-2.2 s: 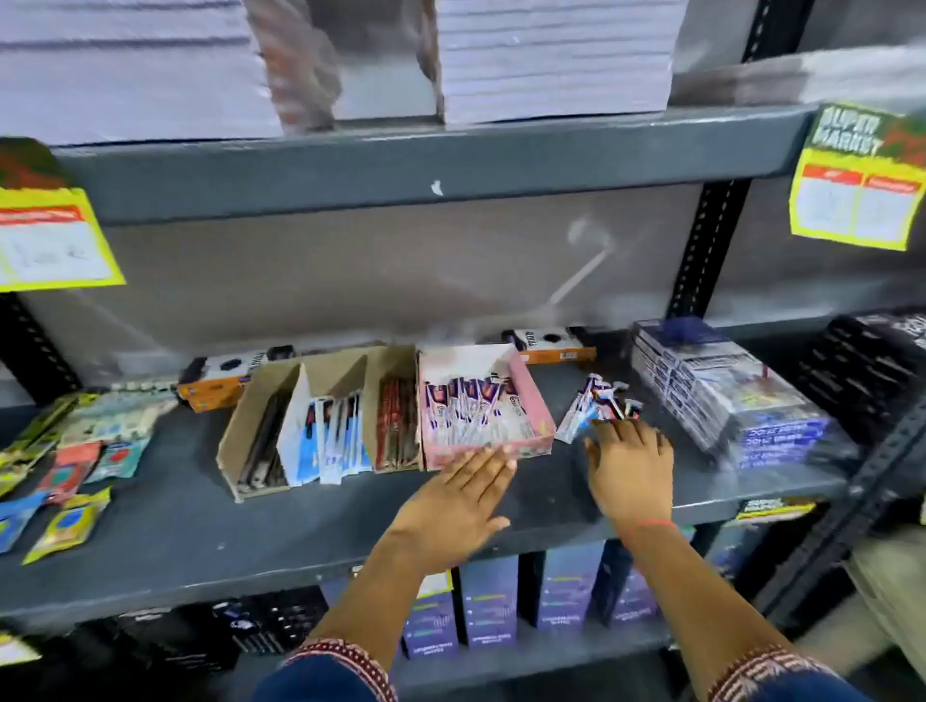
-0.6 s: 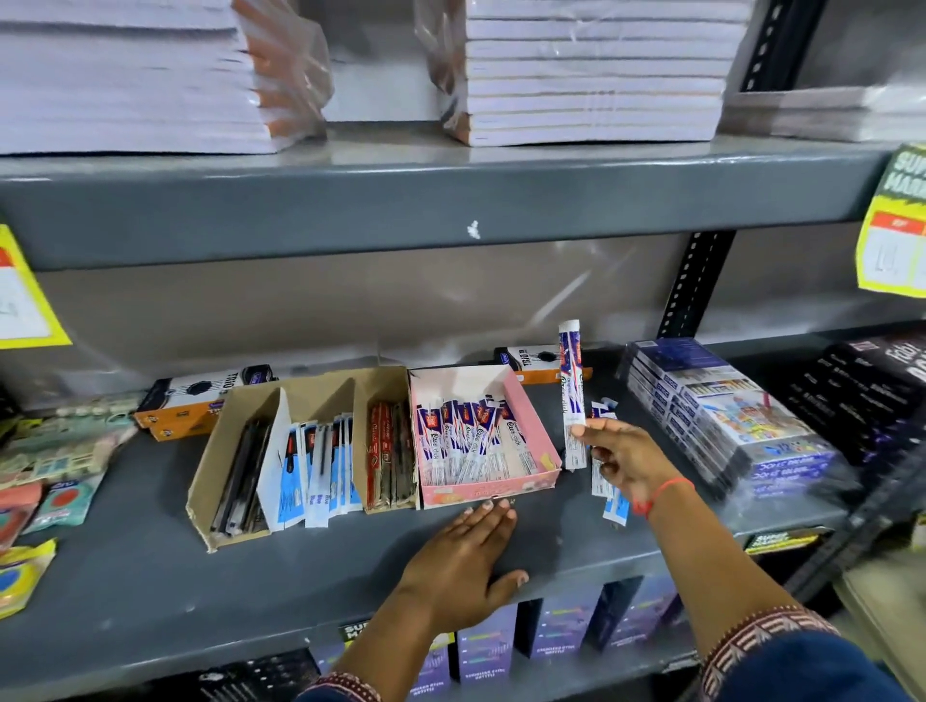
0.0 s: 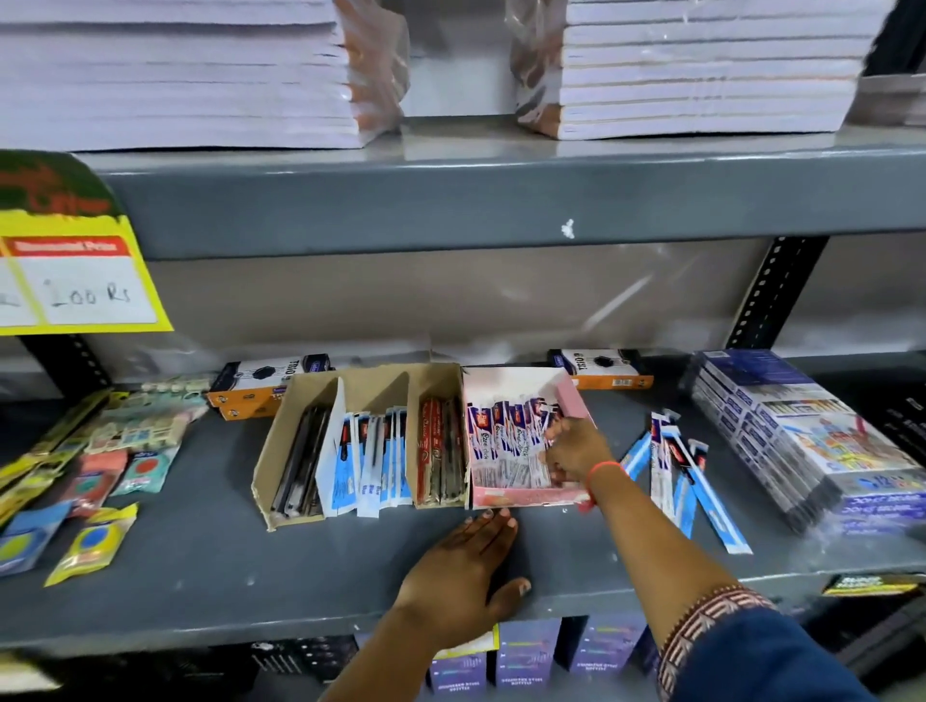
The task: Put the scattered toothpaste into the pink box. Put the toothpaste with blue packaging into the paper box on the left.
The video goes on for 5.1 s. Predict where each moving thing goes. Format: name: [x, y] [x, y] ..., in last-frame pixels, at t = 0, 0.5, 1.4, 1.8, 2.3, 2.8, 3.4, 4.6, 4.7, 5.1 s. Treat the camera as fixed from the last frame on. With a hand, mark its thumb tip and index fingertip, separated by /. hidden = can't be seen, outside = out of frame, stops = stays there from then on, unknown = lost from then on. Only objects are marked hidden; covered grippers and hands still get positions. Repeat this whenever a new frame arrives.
purple and white toothpaste packet: [541, 439] [559, 442] hidden hidden hidden hidden hidden hidden hidden hidden
purple and white toothpaste packet: [661, 463] [661, 463] [669, 458] [658, 440] [664, 402] [584, 414] [515, 439] hidden hidden hidden
light blue toothpaste packet: [708, 492] [708, 492] [708, 492] [708, 492] [708, 492] [708, 492] [708, 492] [708, 492] [708, 492] [746, 483]
left hand: [525, 573]/[515, 505] [527, 573]/[518, 508] [585, 571]/[571, 504] [586, 571]/[574, 503] [585, 567]/[573, 503] [541, 569]/[530, 504] [476, 562]/[465, 503] [573, 569]/[562, 513] [592, 569]/[580, 511] [624, 559]/[615, 503]
right hand: [559, 452]/[548, 444] [606, 426]/[581, 421] [672, 483]/[678, 478] [660, 473]/[662, 475] [649, 446]/[666, 436] [583, 452]/[597, 436] [521, 458]/[509, 459] [726, 501]/[733, 493] [723, 502]/[731, 492] [716, 496]/[721, 497]

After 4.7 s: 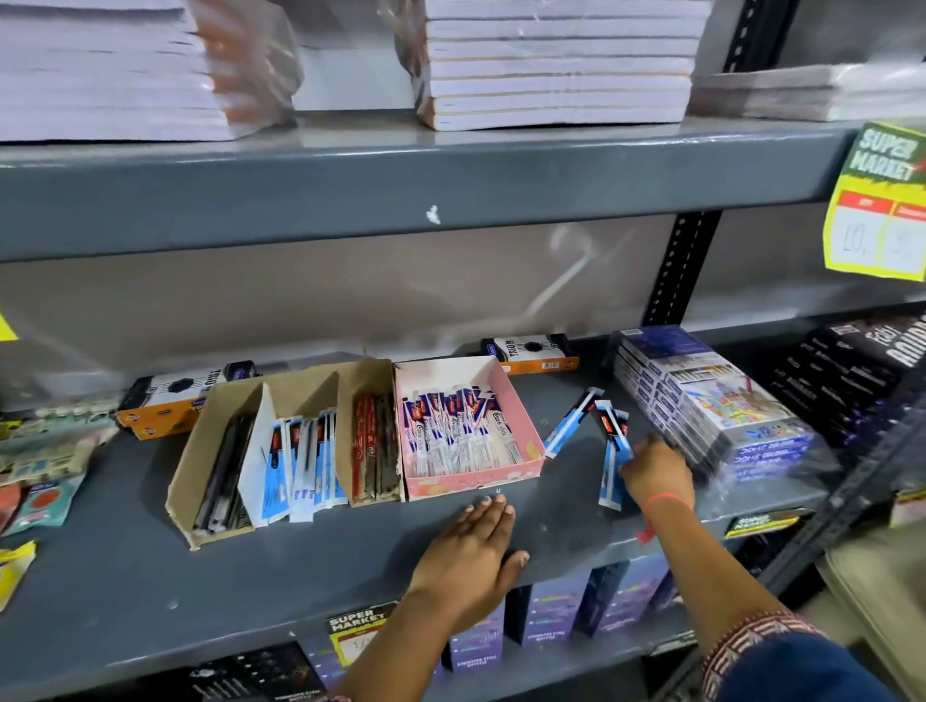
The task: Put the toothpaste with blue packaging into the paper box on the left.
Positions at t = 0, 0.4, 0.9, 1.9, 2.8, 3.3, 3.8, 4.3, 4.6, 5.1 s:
light blue toothpaste packet: [619, 440] [634, 442] [631, 439] [616, 422] [281, 462] [249, 476] [265, 456] [280, 470] hidden hidden
left hand: [523, 542]/[511, 490] [552, 528]/[542, 478] [554, 532]/[545, 481] [554, 535]/[542, 481] [333, 579]/[328, 522] [236, 585]/[238, 532] [238, 611]/[238, 572] [257, 616]/[239, 570] [328, 589]/[315, 529] [478, 561]/[451, 509]
right hand: [638, 466]/[646, 456] [633, 461]/[639, 461] [633, 452]/[635, 453] [593, 455]/[605, 442] [332, 481]/[323, 472] [307, 486]/[283, 476] [294, 465]/[288, 467] [311, 452]/[293, 453] [431, 420]/[421, 409] [603, 479]/[628, 461]

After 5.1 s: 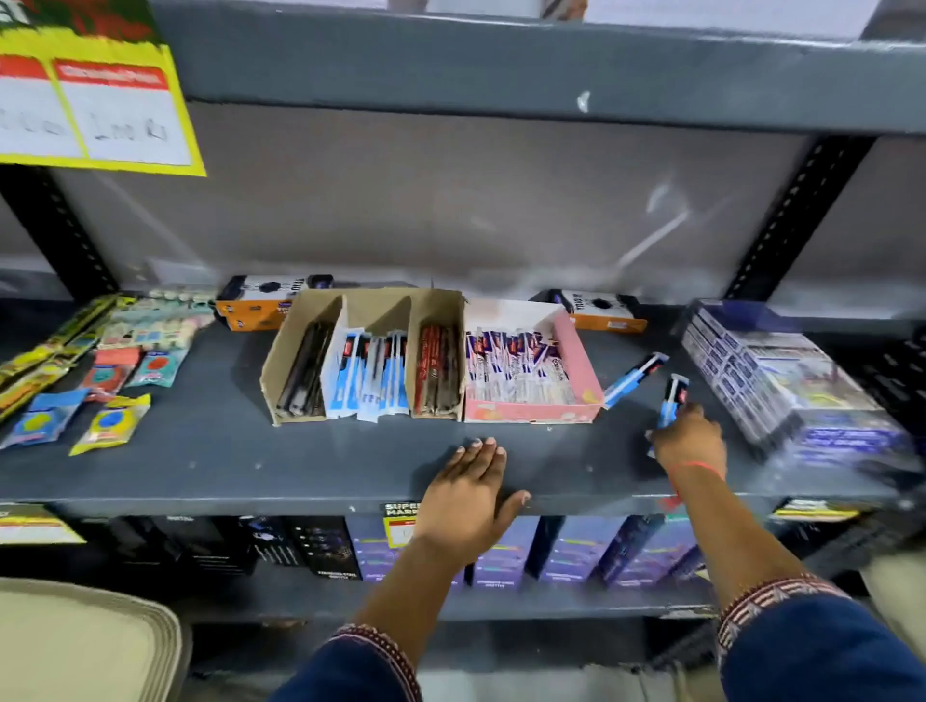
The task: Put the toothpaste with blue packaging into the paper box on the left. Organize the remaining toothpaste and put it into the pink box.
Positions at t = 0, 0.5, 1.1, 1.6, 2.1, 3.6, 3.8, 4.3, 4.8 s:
light blue toothpaste packet: [670, 410] [646, 408] [557, 386] [502, 378] [384, 374] [390, 371] hidden hidden hidden
light blue toothpaste packet: [634, 379] [634, 379] [634, 379] [634, 379] [634, 379] [634, 379] [634, 379] [632, 376] [619, 362]
left hand: [522, 484]/[502, 435] [523, 488]/[499, 438] [497, 491]/[472, 433] [476, 492]/[456, 435] [311, 451]/[300, 422] [379, 467]/[358, 428] [461, 478]/[443, 432] [538, 480]/[529, 429] [540, 481]/[530, 430]
right hand: [655, 436]/[684, 425] [659, 437]/[665, 440] [544, 452]/[557, 438] [496, 444]/[502, 432] [389, 425]/[388, 393] [448, 347]/[428, 331] [533, 346]/[521, 324] [616, 388]/[647, 386] [614, 400]/[617, 399]

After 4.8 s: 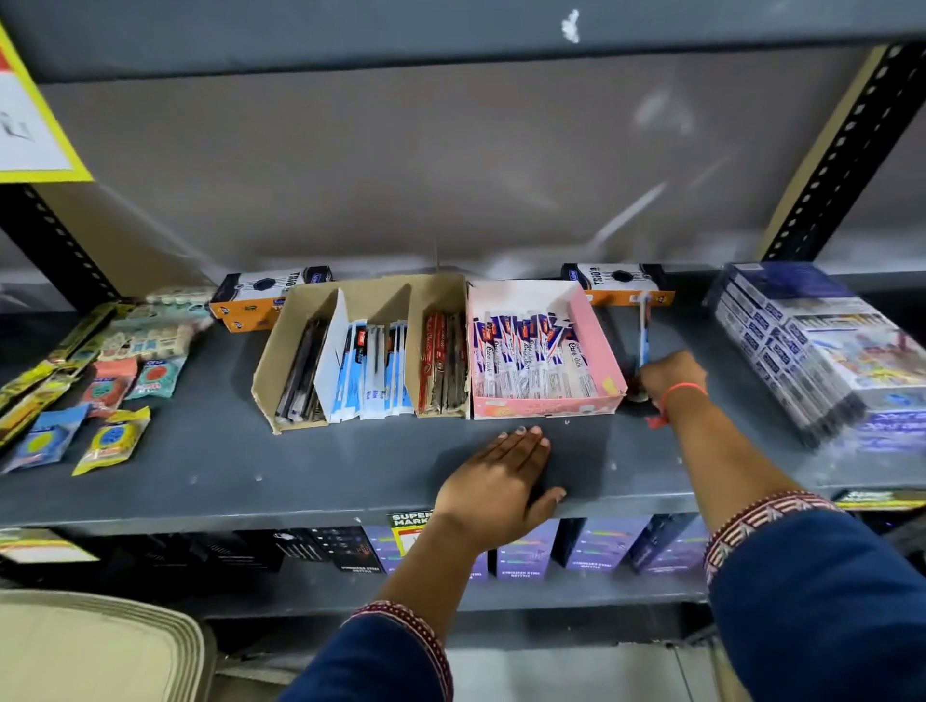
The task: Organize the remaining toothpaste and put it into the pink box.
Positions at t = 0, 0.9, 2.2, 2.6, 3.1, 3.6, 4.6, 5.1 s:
light blue toothpaste packet: [644, 342] [619, 386] [383, 372] [383, 362] [384, 352] stops
left hand: [560, 482]/[546, 425] [557, 481]/[545, 427] [319, 487]/[314, 459] [315, 479]/[314, 461] stops
right hand: [639, 385]/[643, 383] [593, 462]/[627, 462] [399, 415]/[378, 401] [387, 416]/[381, 408] [389, 410]/[391, 392] [371, 403]/[376, 378] [382, 393]/[375, 362] [389, 397]/[384, 373]

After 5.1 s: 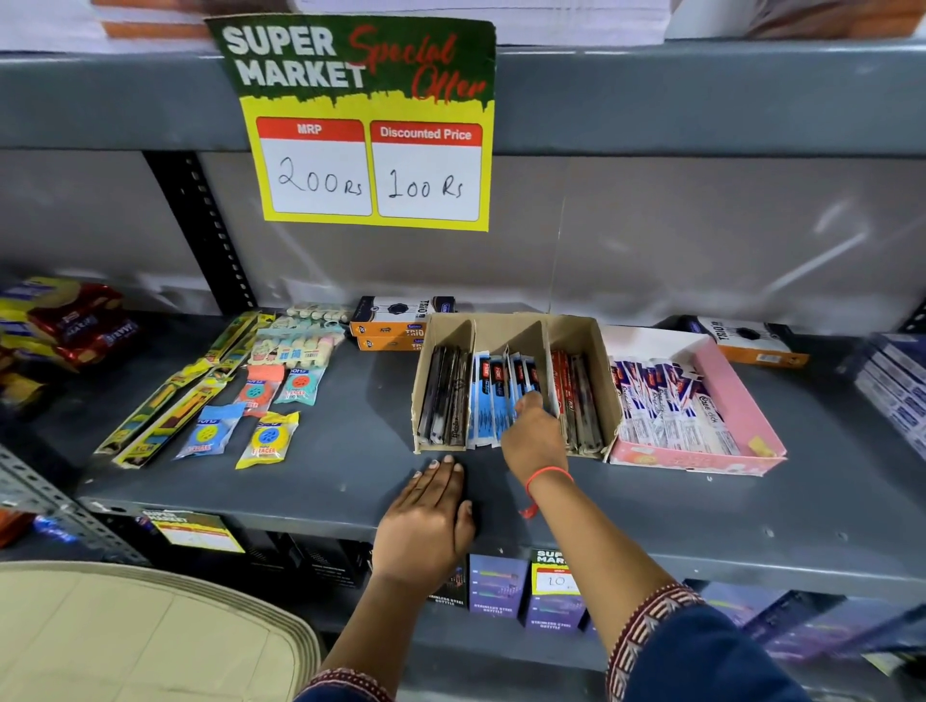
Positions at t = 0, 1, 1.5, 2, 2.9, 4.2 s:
left hand: [464, 502]/[457, 483] [464, 504]/[457, 482] [464, 504]/[457, 483] [465, 504]/[455, 487] [593, 499]/[579, 448] [594, 499]/[580, 448]
right hand: [530, 431]/[521, 407] [503, 436]/[502, 414] [475, 435]/[493, 395] [498, 438]/[498, 395] [697, 404]/[691, 400] [675, 400]/[681, 397]

